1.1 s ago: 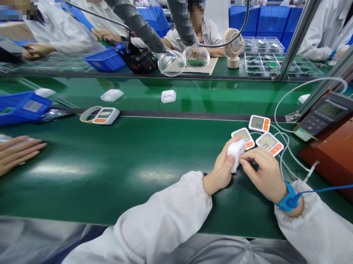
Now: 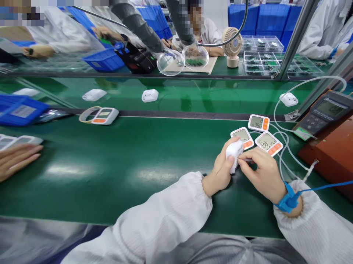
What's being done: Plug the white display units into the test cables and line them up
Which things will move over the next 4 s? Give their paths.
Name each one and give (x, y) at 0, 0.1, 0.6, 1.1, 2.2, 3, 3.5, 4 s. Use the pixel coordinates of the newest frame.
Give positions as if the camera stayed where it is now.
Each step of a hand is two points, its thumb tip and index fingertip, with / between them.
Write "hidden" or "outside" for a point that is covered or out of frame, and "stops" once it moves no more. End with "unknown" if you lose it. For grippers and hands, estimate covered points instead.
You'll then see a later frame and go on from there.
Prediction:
white display unit with orange buttons: (234, 155) (233, 154) (240, 149) stops
left hand: (231, 156)/(238, 138) (229, 153)/(236, 135) (237, 147)/(237, 131) (244, 156)/(236, 129) (244, 156)/(238, 130) stops
right hand: (243, 158)/(240, 162) (244, 157)/(240, 158) (246, 157)/(247, 135) (248, 152)/(249, 134) (247, 152)/(247, 134) (248, 152)/(248, 134) (247, 152)/(248, 134) (245, 155)/(248, 135)

